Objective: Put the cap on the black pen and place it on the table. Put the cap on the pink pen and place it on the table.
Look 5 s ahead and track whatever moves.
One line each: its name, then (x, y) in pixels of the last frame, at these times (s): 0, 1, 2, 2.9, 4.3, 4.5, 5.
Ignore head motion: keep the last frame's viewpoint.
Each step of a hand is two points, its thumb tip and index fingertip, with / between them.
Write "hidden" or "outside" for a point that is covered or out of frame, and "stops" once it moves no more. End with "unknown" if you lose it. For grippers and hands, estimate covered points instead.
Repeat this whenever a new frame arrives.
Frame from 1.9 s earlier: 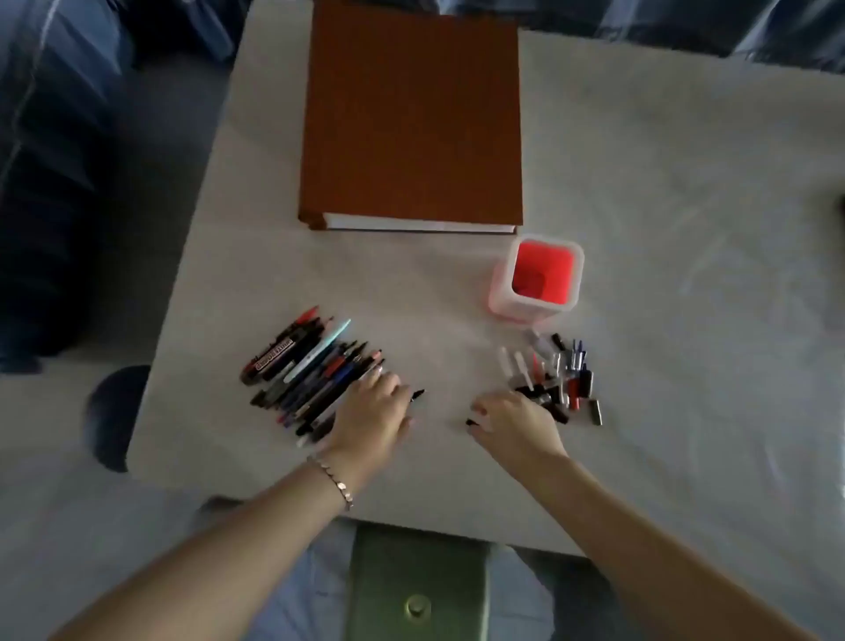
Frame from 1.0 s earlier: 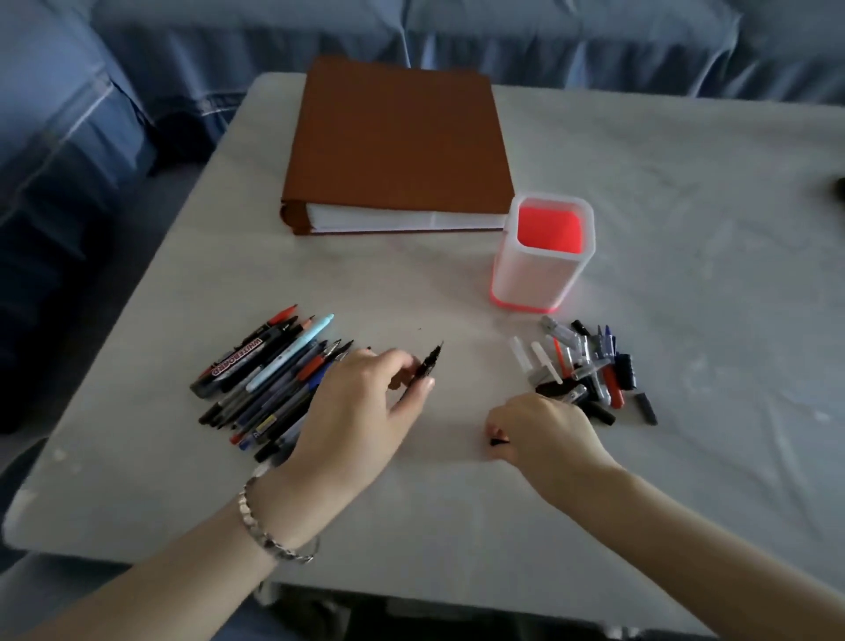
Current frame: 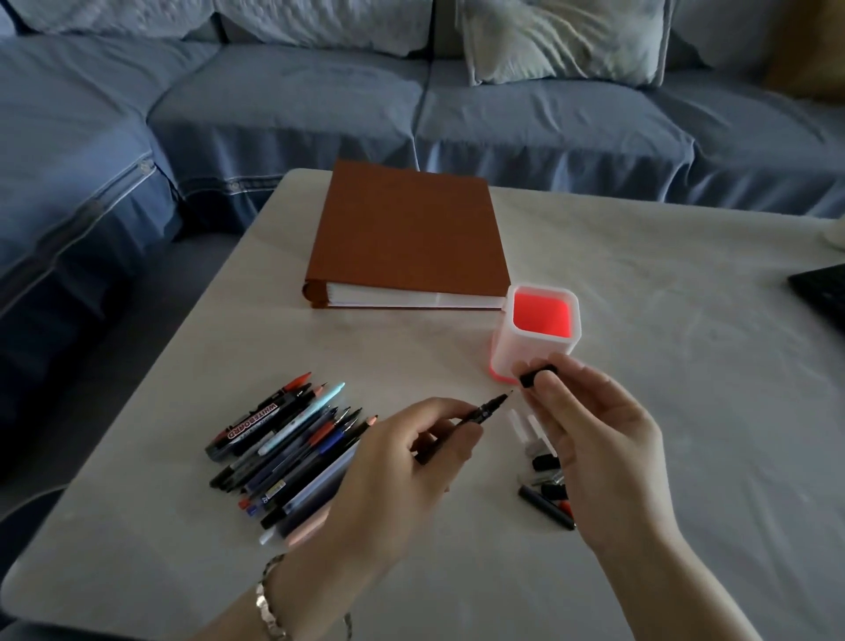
black marker pen: (456, 432) (453, 497) (482, 417) stops
black marker cap: (536, 377) (504, 491) (461, 382) stops
pink pen: (310, 526) (310, 526) (385, 485) (465, 459) (477, 474) (486, 479) (485, 447)
translucent gray pen cap: (554, 406) (554, 406) (553, 406) (612, 388) (528, 448) (537, 450) (527, 406)
gray-blue pen: (313, 500) (313, 500) (313, 500) (313, 500) (313, 500) (313, 500) (335, 495)
left hand: (478, 425)/(494, 423) (489, 505)/(477, 520) (407, 487)/(401, 485) (465, 451)/(478, 456) (484, 478)/(481, 470) (493, 483)/(490, 493) (410, 453)/(407, 469)
right hand: (544, 384)/(540, 357) (504, 499)/(497, 490) (540, 442)/(542, 441) (609, 386)/(608, 381) (533, 460)/(511, 435) (535, 455)/(523, 439) (502, 421)/(519, 373)

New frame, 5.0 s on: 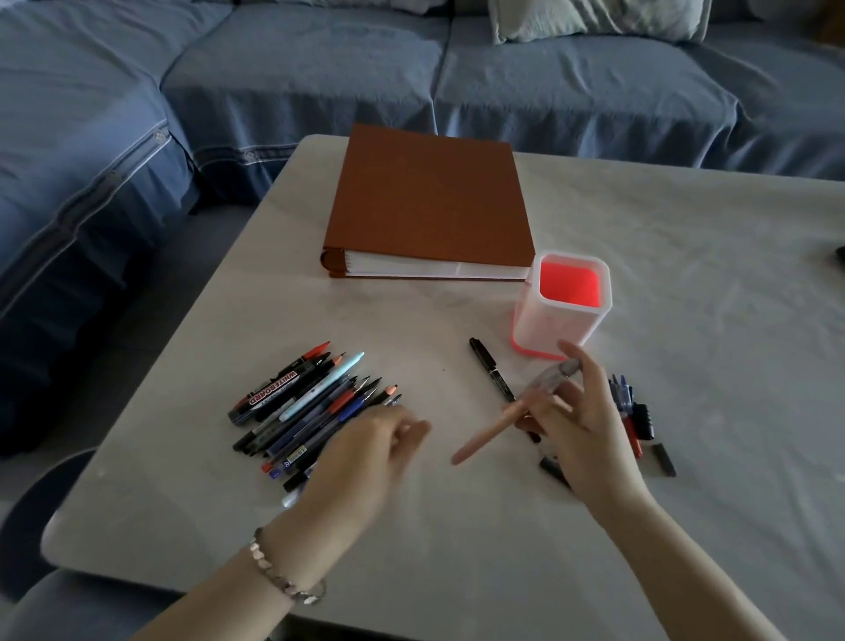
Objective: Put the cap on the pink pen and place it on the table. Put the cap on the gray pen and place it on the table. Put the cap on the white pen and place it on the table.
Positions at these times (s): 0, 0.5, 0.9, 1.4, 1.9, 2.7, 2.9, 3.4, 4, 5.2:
pink pen: (512, 415) (486, 397) (499, 406) stops
translucent gray pen cap: (556, 375) (467, 370) stops
gray-blue pen: (361, 462) (374, 458) (430, 419) (454, 415) (471, 420) (491, 442) (495, 441) (498, 423) (472, 391) (486, 422)
frosted clear pen cap: hidden hidden (547, 399) (582, 368) (587, 396) (562, 423) (562, 427) (549, 386) (452, 368) (449, 371)
white pen: (330, 487) (330, 487) (330, 487) (330, 487) (330, 487) (330, 487) (330, 487) (330, 487) (364, 451) (492, 400)
white pen cap: (563, 404) (563, 404) (563, 404) (563, 404) (563, 404) (563, 404) (563, 404) (563, 404) (563, 404) (562, 364)
left hand: (433, 421)/(429, 437) (382, 496)/(385, 476) (443, 412)/(448, 401) (465, 412)/(484, 405) (484, 423)/(502, 415) (515, 455)/(501, 409) (518, 457)/(508, 441) (446, 432)/(451, 432) (369, 495)/(365, 477) (491, 409)/(490, 412)
right hand: (528, 391)/(547, 343) (492, 416)/(481, 403) (555, 390)/(552, 385) (563, 368)/(560, 366) (563, 405)/(554, 386) (549, 410)/(535, 412) (549, 419)/(540, 418) (510, 394)/(497, 407) (467, 402)/(460, 368) (570, 361)/(558, 348)

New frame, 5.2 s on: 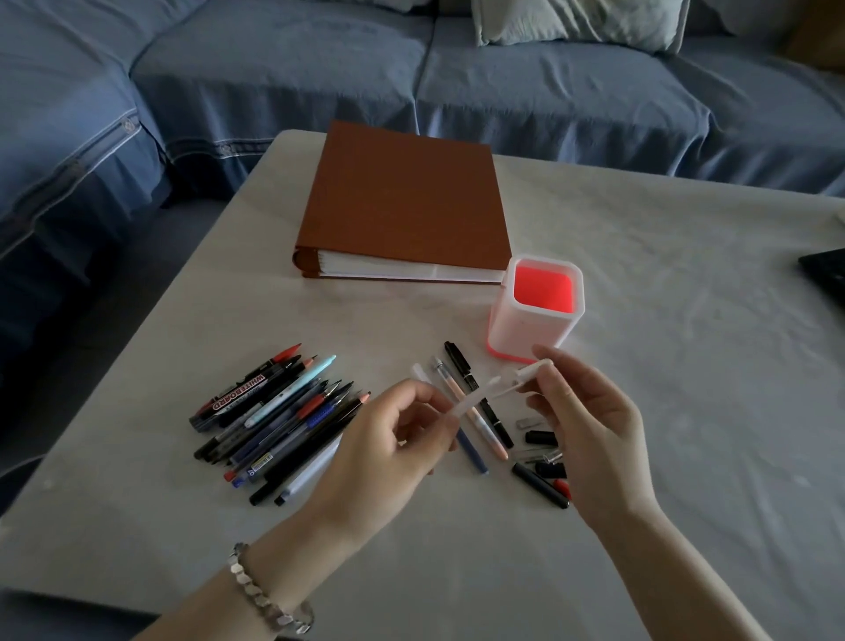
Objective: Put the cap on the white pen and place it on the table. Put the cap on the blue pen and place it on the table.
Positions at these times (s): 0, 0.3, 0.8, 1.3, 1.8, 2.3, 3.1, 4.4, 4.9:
white pen: (456, 410) (469, 418) (465, 434) (471, 434) (454, 449) (430, 426) (448, 430) stops
white pen cap: (531, 371) (524, 380) (525, 397) (515, 413) (491, 423) (412, 366) (414, 379) stops
clear pen with blue grip: (310, 469) (310, 469) (310, 469) (310, 469) (310, 469) (326, 449) (408, 424) (426, 438) (482, 455)
clear pen cap with dark clip: hidden hidden hidden hidden hidden (528, 423) (528, 423) (536, 454) (546, 425)
left hand: (460, 416)/(459, 419) (467, 427)/(467, 428) (469, 437)/(469, 441) (471, 437)/(473, 445) (460, 448)/(462, 456) (336, 493)/(342, 468) (402, 417)/(409, 410) (421, 434)/(430, 420) (469, 458)/(484, 452)
right hand: (541, 367)/(529, 354) (532, 376)/(517, 357) (551, 400)/(509, 373) (522, 419)/(506, 395) (469, 441)/(475, 397) (424, 399)/(408, 385) (545, 383)/(547, 389) (521, 445)/(518, 432) (552, 415)/(542, 418)

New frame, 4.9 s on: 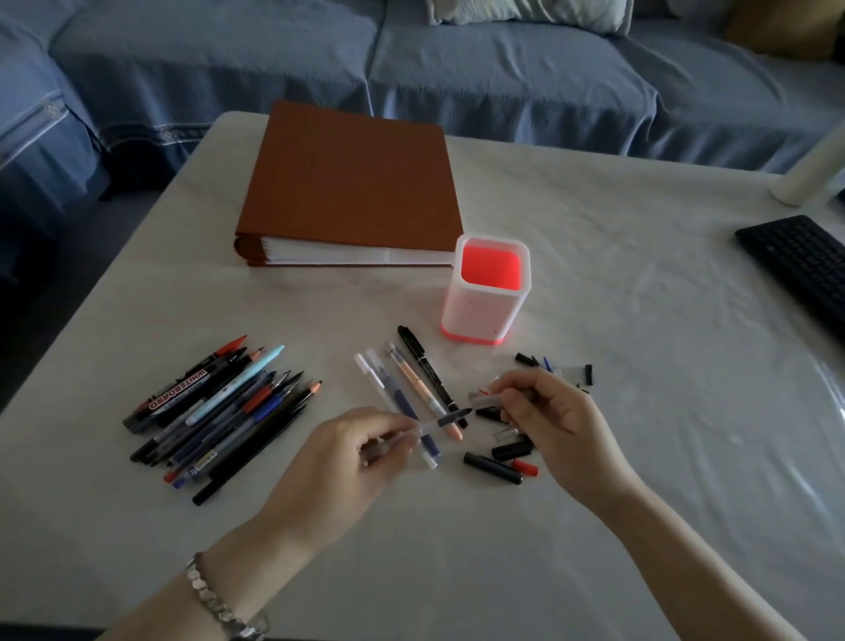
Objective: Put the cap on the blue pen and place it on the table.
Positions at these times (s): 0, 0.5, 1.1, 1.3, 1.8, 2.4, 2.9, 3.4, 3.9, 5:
clear pen with blue grip: (416, 432) (409, 429) (418, 440) (416, 454) (383, 421) (386, 429) (408, 425) (422, 440) (428, 436) (395, 416)
clear pen cap with dark clip: (486, 399) (493, 407) (492, 418) (491, 437) (510, 419) (488, 424) stops
clear pen cap: hidden hidden hidden hidden hidden (525, 359) (487, 391) (489, 417) (484, 415) (364, 370)
slim black pen: (247, 456) (247, 456) (247, 456) (247, 456) (247, 456) (247, 456) (247, 456) (247, 456) (247, 456) (326, 428)
left hand: (416, 438)/(431, 432) (418, 435)/(423, 428) (426, 447)/(435, 427) (436, 464)/(431, 437) (385, 417)/(390, 414) (392, 426)/(398, 430) (417, 428)/(425, 423) (425, 443)/(436, 425) (430, 442)/(434, 446) (338, 426)/(350, 415)
right hand: (497, 390)/(483, 394) (503, 394)/(491, 396) (481, 415)/(470, 420) (469, 437)/(459, 431) (482, 407)/(479, 395) (522, 359)/(528, 365) (499, 383)/(483, 383) (476, 414)/(462, 414) (459, 425)/(458, 423) (455, 403)/(448, 397)

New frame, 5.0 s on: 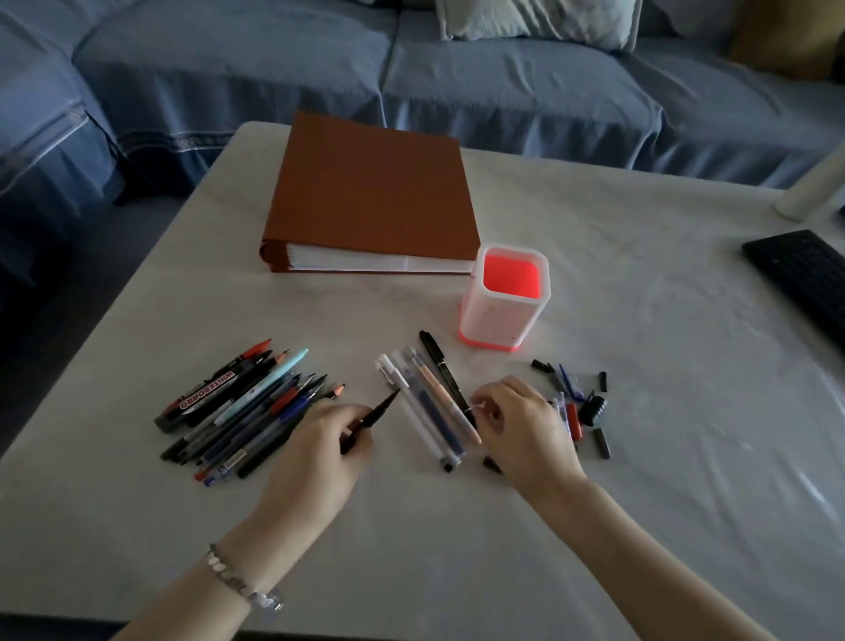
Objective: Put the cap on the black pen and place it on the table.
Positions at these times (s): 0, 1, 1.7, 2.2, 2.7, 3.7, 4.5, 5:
slim black pen: (357, 430) (410, 430) (430, 431) (422, 434) (424, 437) (399, 423) (427, 429) (440, 427)
slim black pen cap: hidden hidden hidden (547, 408) (559, 400) (516, 423) (491, 391) (483, 402)
left hand: (366, 428)/(377, 417) (418, 423)/(433, 421) (436, 425)/(453, 420) (429, 432)/(448, 430) (431, 433)/(449, 429) (408, 422)/(426, 415) (433, 431)/(457, 429) (443, 438)/(466, 433)
right hand: (478, 408)/(471, 401) (552, 453)/(549, 454) (593, 446)/(588, 440) (540, 416)/(533, 391) (545, 414)/(554, 395) (512, 389)/(498, 371) (506, 381)/(500, 363) (483, 393)/(473, 383)

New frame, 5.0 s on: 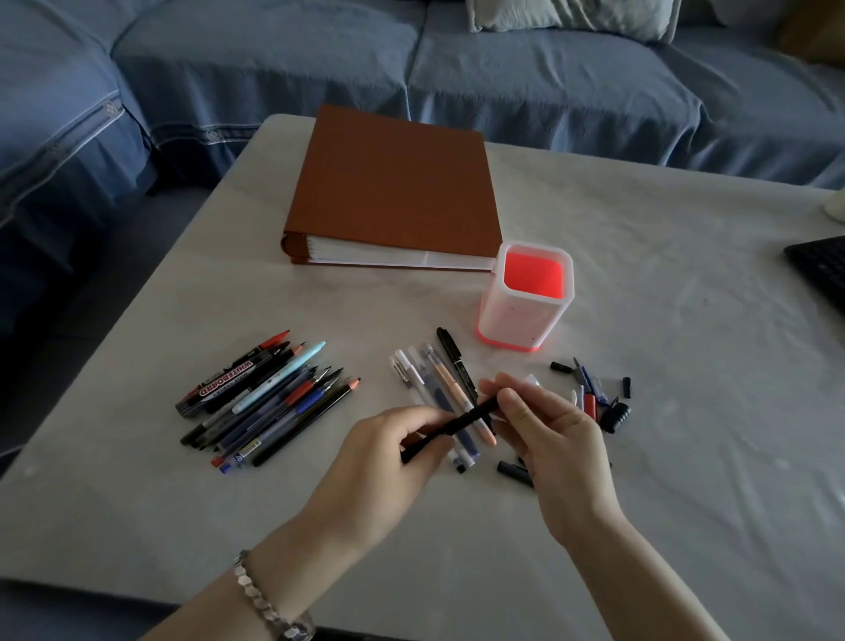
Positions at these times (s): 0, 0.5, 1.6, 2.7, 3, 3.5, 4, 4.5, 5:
slim black pen: (452, 427) (446, 430) (425, 441) stops
slim black pen cap: (496, 403) (483, 401) (397, 392) stops
black pencil-style pen with copper tip: (306, 422) (306, 422) (361, 428) (409, 421) (420, 419) (436, 442) (468, 424) (462, 429) (446, 414)
transparent pencil cap: hidden hidden (529, 394) (502, 384) (496, 395) (488, 428) (522, 389) (465, 365) (418, 360)
clear ballpoint with blue end: (275, 430) (275, 430) (275, 430) (275, 430) (275, 430) (275, 430) (275, 430) (295, 423) (318, 430)
thick black labeled marker: (224, 382) (224, 382) (224, 382) (224, 382) (224, 382) (224, 382) (224, 382) (215, 365) (207, 357)
left hand: (453, 438)/(477, 435) (445, 433)/(450, 438) (361, 460)/(362, 442) (409, 420)/(424, 417) (419, 421)/(432, 412) (429, 447)/(448, 434) (340, 414)/(339, 420) (303, 429)/(308, 414) (324, 448)/(319, 441)
right hand: (497, 394)/(486, 384) (466, 415)/(473, 380) (537, 403)/(525, 390) (516, 391)/(509, 376) (508, 399)/(496, 377) (483, 431)/(462, 430) (506, 385)/(496, 395) (453, 411)/(454, 421) (419, 382)/(425, 355)

